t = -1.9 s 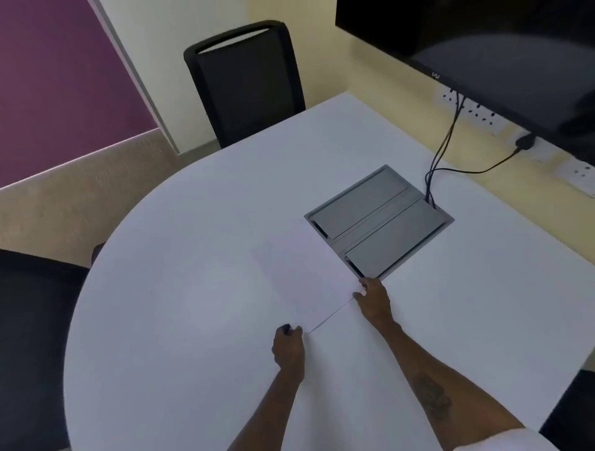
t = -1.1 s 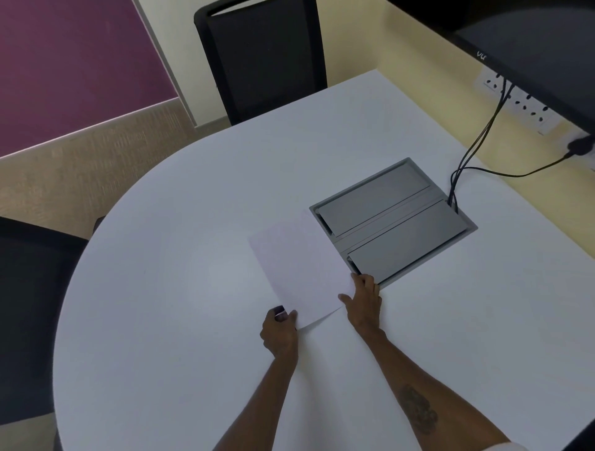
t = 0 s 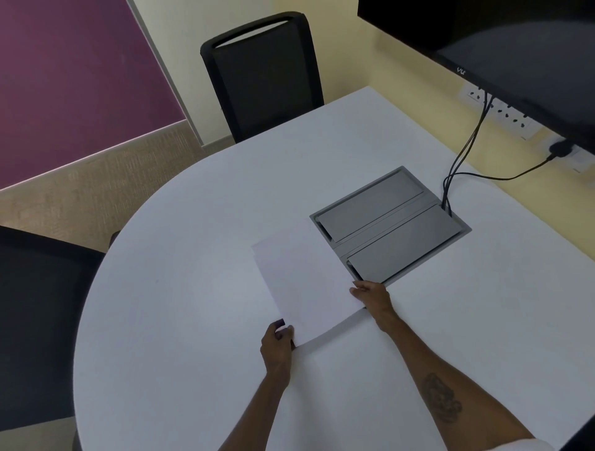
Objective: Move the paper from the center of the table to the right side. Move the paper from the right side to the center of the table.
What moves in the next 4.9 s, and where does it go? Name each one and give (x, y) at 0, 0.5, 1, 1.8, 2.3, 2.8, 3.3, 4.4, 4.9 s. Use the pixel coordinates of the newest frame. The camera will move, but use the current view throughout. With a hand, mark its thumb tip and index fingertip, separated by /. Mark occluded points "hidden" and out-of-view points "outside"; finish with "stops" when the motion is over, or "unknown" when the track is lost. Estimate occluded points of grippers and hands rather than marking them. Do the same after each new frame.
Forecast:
white paper sheet: (307, 284) (369, 297) (441, 320) (458, 333) (461, 337) (460, 332) stops
small purple pen-like object: (279, 325) (347, 349) (433, 375) (455, 388) (453, 388) (419, 376) (299, 328) (281, 318) (269, 321)
left hand: (290, 330)/(289, 324) (359, 353)/(356, 349) (447, 381)/(445, 377) (470, 390)/(469, 390) (469, 395)/(469, 394) (425, 374)/(429, 378) (308, 330)/(306, 327) (293, 318)/(289, 317) (277, 321)/(276, 321)
right hand: (352, 292)/(354, 286) (420, 313)/(421, 309) (506, 336)/(505, 330) (522, 345)/(521, 341) (523, 344)/(522, 341) (486, 326)/(488, 320) (363, 304)/(366, 292) (342, 300)/(352, 284) (340, 297)/(353, 287)

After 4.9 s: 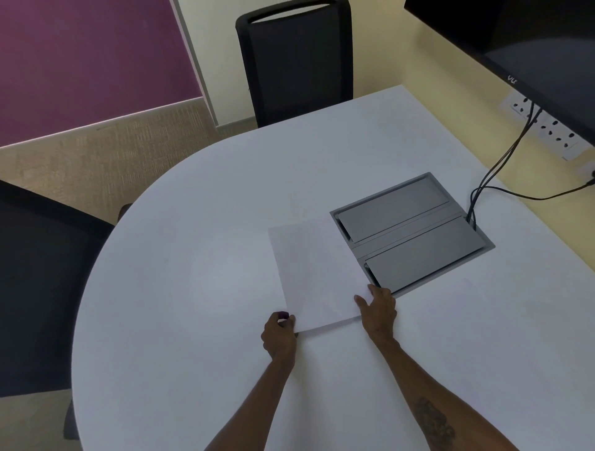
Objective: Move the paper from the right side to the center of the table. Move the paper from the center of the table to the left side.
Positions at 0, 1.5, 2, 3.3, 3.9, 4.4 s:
white paper sheet: (318, 273) (246, 336) (187, 338) (211, 293) (208, 291) (208, 288)
small purple pen-like object: (283, 316) (159, 347) (93, 333) (167, 255) (165, 254) (168, 246)
left hand: (291, 317)/(290, 317) (157, 358)/(164, 353) (88, 343)/(100, 339) (163, 259)/(168, 260) (164, 258)/(169, 260) (166, 250)/(170, 253)
right hand: (357, 300)/(369, 290) (259, 411)/(265, 403) (178, 425)/(185, 419) (183, 334)/(183, 335) (179, 333)/(180, 336) (174, 325)/(175, 329)

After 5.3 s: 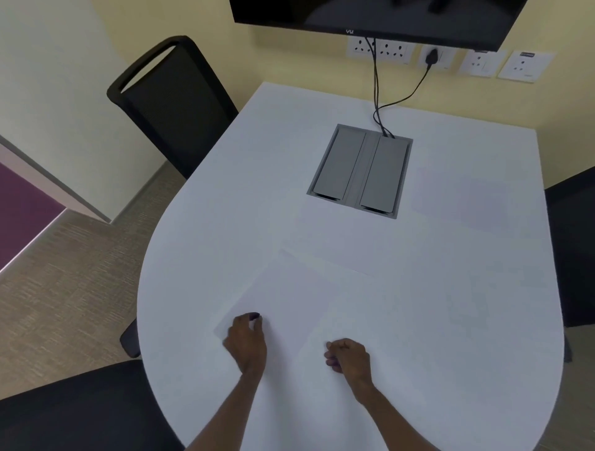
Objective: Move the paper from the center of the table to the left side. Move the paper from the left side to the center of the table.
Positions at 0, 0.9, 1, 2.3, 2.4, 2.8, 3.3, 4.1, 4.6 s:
white paper sheet: (339, 237) (339, 237) (339, 237) (334, 235) (331, 236) (320, 244) (267, 295) (106, 345) (65, 287)
small purple pen-like object: (254, 316) (350, 275) (353, 272) (324, 265) (319, 268) (286, 284) (199, 345) outside outside
left hand: (261, 318)/(262, 317) (363, 272)/(362, 276) (364, 269)/(363, 272) (335, 263)/(327, 263) (330, 265)/(322, 268) (295, 280)/(292, 283) (206, 347)/(206, 337) outside outside
right hand: (329, 343)/(331, 350) (381, 232)/(388, 216) (378, 232)/(384, 214) (379, 229)/(377, 224) (379, 234)/(376, 229) (370, 269)/(368, 262) (321, 341)/(321, 331) (125, 450)/(134, 424) (50, 369)/(65, 356)

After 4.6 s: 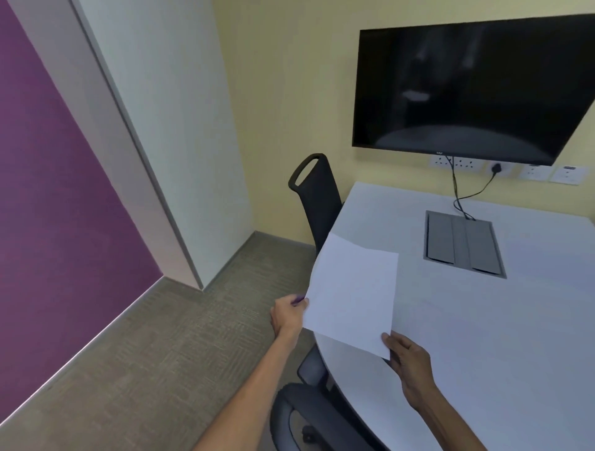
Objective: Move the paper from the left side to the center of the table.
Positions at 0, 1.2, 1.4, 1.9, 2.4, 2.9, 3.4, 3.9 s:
white paper sheet: (353, 293) (336, 219) (350, 210) (374, 203) (386, 214) (390, 221) stops
small purple pen-like object: (297, 300) (307, 210) (324, 200) (350, 190) (372, 197) (381, 205) stops
left hand: (307, 300)/(306, 299) (310, 211)/(311, 212) (325, 203)/(326, 203) (351, 192)/(352, 193) (373, 199)/(373, 200) (380, 207)/(380, 209) stops
right hand: (382, 337)/(381, 332) (334, 243)/(335, 243) (346, 234)/(346, 233) (360, 221)/(361, 223) (366, 224)/(368, 225) (370, 227)/(371, 227) stops

